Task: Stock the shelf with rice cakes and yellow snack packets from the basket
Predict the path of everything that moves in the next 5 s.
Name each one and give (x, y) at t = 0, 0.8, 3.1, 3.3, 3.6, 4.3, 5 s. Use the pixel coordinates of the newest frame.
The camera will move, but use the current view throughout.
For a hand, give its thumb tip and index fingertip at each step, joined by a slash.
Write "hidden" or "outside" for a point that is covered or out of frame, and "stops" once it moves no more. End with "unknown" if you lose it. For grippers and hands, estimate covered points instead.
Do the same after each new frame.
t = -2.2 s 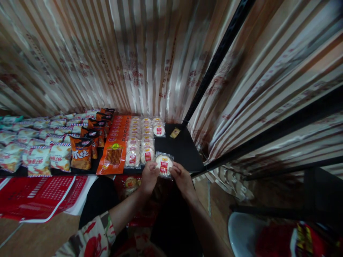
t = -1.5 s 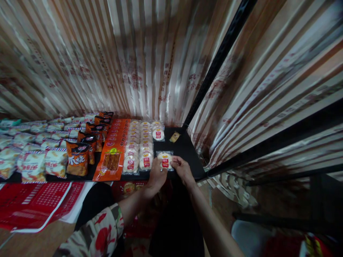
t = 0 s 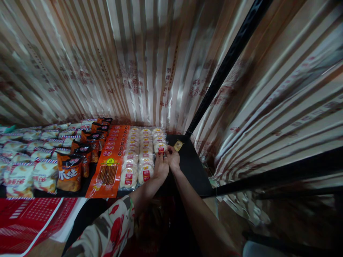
left hand: (166, 158)/(164, 153) (166, 154)/(165, 151) (127, 216)/(129, 211) (125, 217)/(126, 209) unknown
right hand: (167, 151)/(166, 146) (165, 154)/(164, 147) (132, 216)/(126, 210) unknown

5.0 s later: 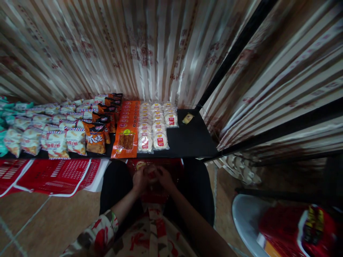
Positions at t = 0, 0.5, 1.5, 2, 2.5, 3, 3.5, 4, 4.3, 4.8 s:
round white rice cake packet with red label: (152, 175) (160, 177) (171, 165) (175, 161) (179, 159) (183, 147) (182, 136) (177, 128) (175, 126) (174, 124)
left hand: (145, 170)/(147, 167) (155, 169)/(156, 168) (169, 165)/(166, 164) (172, 161)/(170, 160) (175, 157)/(175, 156) (176, 148)/(175, 143) (182, 151)/(178, 137) (181, 147)/(178, 133) (180, 142)/(176, 131) (179, 140)/(176, 130)
right hand: (156, 171)/(153, 169) (164, 172)/(163, 172) (178, 166)/(176, 168) (180, 163)/(186, 156) (182, 159)/(182, 153) (186, 148)/(186, 145) (184, 137)/(185, 135) (180, 129)/(181, 128) (178, 126)/(178, 125) (177, 125)/(178, 122)

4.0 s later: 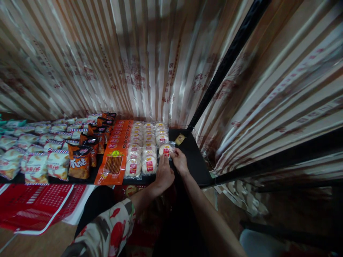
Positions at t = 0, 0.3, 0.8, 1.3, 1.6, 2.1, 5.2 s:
left hand: (171, 172)/(167, 156) (169, 166)/(166, 153) (168, 164)/(166, 151) (169, 163)/(168, 150) (170, 164)/(169, 152) (166, 187)/(169, 179) (134, 199)/(133, 193)
right hand: (169, 152)/(171, 150) (168, 148)/(169, 146) (167, 147)/(168, 143) (168, 148)/(169, 143) (169, 148)/(172, 143) (171, 168)/(170, 161) unknown

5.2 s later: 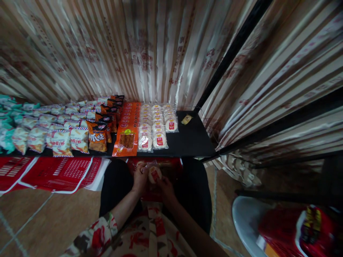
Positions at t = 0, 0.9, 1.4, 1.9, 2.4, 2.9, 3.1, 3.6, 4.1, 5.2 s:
round white rice cake packet with red label: hidden (161, 170) (167, 163) (175, 151) (180, 143) (179, 137) (178, 135) (175, 132) (173, 129) (172, 130)
left hand: (148, 168)/(146, 164) (157, 168)/(156, 170) (161, 161)/(162, 162) (167, 151)/(168, 147) (174, 147)/(176, 141) (177, 143)/(175, 135) stops

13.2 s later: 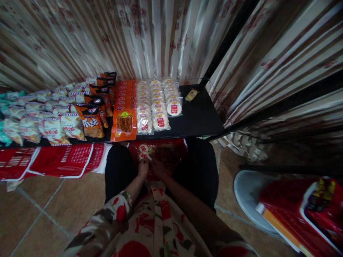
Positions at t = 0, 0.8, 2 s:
round white rice cake packet with red label: (150, 160) (153, 162) (157, 160)
right hand: (152, 161)/(148, 157) (159, 157)/(158, 156) (160, 156)/(159, 157)

